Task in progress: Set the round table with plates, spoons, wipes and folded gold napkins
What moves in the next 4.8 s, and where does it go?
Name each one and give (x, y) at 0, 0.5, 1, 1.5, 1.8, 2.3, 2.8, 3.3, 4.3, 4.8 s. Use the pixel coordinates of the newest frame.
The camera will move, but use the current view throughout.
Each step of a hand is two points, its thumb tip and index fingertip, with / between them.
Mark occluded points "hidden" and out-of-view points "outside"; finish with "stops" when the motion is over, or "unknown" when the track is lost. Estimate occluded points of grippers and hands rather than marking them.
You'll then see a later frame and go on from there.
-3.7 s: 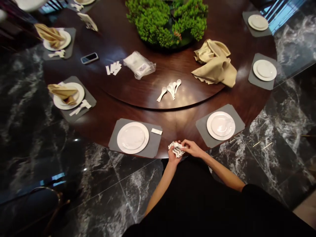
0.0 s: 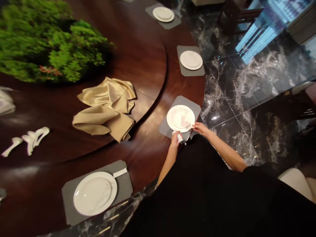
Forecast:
bunch of white chopstick rests: (179, 137) (174, 132) (174, 133) (174, 134) (174, 134) (188, 92) (212, 65) (198, 69) (193, 74) (191, 75)
white chopstick rest: (193, 126) (185, 98) (185, 102) (181, 100) (181, 101) (180, 102) stops
white chopstick rest: hidden hidden hidden hidden hidden hidden hidden (195, 42) (181, 48) (181, 48)
right hand: (190, 127)/(193, 126) (183, 102)/(187, 103) (184, 103)/(184, 97) (181, 102)/(182, 96) (181, 101)/(182, 96) (196, 80)/(193, 80) (214, 54)/(213, 55) (195, 43)/(195, 44) (182, 47)/(179, 49) (182, 47)/(180, 48)

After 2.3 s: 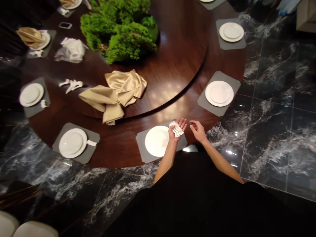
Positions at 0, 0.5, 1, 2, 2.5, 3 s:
bunch of white chopstick rests: (176, 129) (229, 119) (219, 108) (211, 108) stops
white chopstick rest: hidden hidden (235, 80) (220, 77) stops
left hand: (176, 124)/(179, 121) (234, 114)/(238, 114) (220, 104)/(220, 104) (212, 105)/(210, 106) stops
right hand: (191, 124)/(190, 120) (238, 110)/(236, 109) (237, 80)/(237, 81) (223, 75)/(219, 75) stops

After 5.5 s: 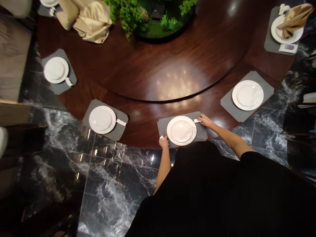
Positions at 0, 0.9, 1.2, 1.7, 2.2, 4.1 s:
white chopstick rest: hidden (163, 136) (162, 136) (161, 136) (215, 128) hidden
right hand: (200, 122)/(197, 120) (199, 122)/(196, 120) (199, 122)/(196, 120) (199, 122)/(198, 116) (224, 130)/(221, 127) unknown

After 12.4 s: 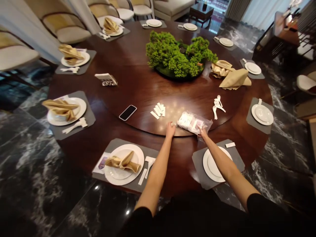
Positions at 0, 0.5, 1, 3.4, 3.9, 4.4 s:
clear plastic bag: hidden (196, 126) (194, 124) (191, 147) (188, 151) hidden
stack of wet wipe packets: hidden (198, 123) (198, 121) (192, 154) (203, 169) (220, 192)
left hand: (173, 126)/(174, 127) (191, 126)/(187, 122) (193, 126)/(187, 122) (190, 158)/(186, 153) (179, 150)/(177, 144) unknown

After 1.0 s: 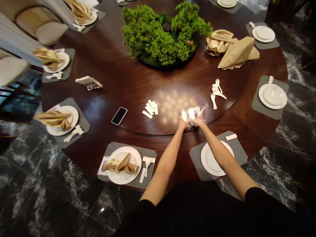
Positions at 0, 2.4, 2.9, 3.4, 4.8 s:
clear plastic bag: (193, 116) (189, 141) (187, 144) hidden (181, 97)
stack of wet wipe packets: (194, 115) (186, 153) (197, 171) (213, 197) (219, 220)
left hand: (189, 121)/(183, 116) (184, 158)/(180, 152) (172, 150)/(169, 144) unknown
right hand: (190, 120)/(198, 117) (184, 162)/(186, 151) unknown

